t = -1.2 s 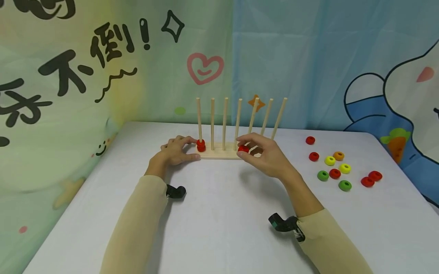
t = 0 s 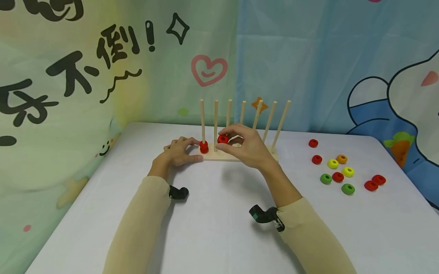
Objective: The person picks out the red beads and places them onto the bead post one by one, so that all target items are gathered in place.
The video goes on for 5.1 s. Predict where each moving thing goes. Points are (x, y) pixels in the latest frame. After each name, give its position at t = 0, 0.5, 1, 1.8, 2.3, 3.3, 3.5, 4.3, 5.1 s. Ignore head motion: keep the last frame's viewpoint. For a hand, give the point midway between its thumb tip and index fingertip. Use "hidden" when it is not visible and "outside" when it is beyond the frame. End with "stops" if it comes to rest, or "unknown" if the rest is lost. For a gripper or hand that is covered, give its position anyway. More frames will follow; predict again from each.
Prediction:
red wooden bead: (223, 139) (217, 135) (211, 127) (206, 107) (203, 100) (203, 98) (203, 98) (204, 141) (204, 141)
right hand: (224, 141) (218, 136) (212, 127) (206, 105) (203, 97) (207, 100) (207, 100) (211, 105) (244, 125)

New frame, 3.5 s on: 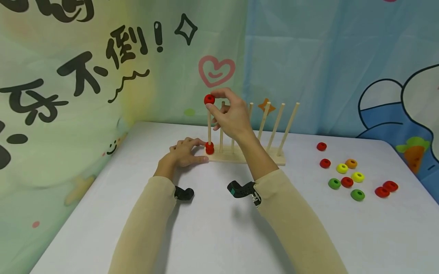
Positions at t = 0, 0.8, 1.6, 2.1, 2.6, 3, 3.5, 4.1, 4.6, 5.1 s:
red wooden bead: (209, 99) (210, 142) stops
right hand: (214, 101) (218, 106) (251, 126) (270, 140) (291, 146) (298, 148) (314, 150) (330, 158) (347, 165) (362, 170)

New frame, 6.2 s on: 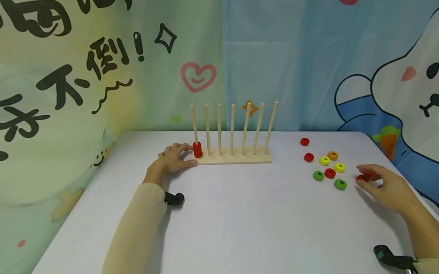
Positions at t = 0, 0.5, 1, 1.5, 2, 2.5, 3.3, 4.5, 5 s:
red wooden bead: (361, 179) (361, 181) (357, 179) (357, 169) (350, 160) (333, 148) (317, 142) (282, 144) (276, 140)
right hand: (358, 174) (359, 179) (356, 179) (353, 169) (346, 161) (330, 149) (315, 143) (281, 146) (274, 141)

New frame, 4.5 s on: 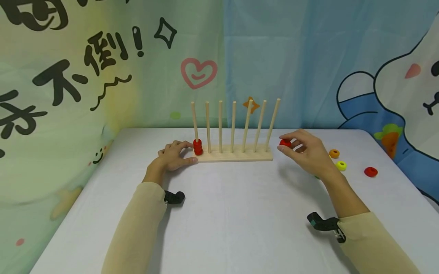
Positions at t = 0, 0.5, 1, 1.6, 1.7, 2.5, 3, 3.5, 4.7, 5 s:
red wooden bead: (285, 143) (278, 138) (269, 136) (253, 132) (250, 130) (233, 124) (219, 122) (209, 117) (196, 104) (196, 102)
right hand: (283, 144) (276, 139) (267, 137) (252, 134) (250, 133) (233, 127) (220, 124) (209, 120) (197, 105) (196, 103)

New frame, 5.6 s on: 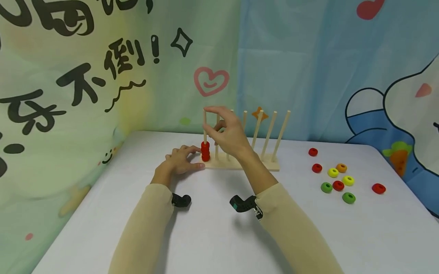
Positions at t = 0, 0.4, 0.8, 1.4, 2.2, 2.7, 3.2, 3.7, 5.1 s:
right hand: (210, 119) (218, 123) (228, 131) (248, 140) (274, 145) (290, 149) (313, 153) (333, 159) (368, 170)

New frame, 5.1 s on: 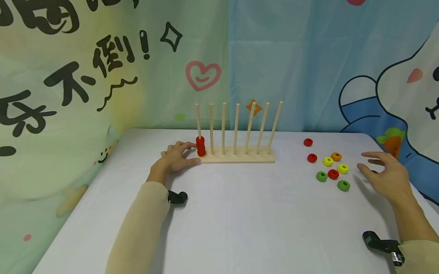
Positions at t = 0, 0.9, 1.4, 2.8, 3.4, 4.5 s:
red wooden bead: (373, 175) (373, 175) (376, 176) (355, 165) (340, 157) (309, 140)
right hand: (362, 158) (369, 166) (372, 174) (351, 163) (338, 154) (307, 140)

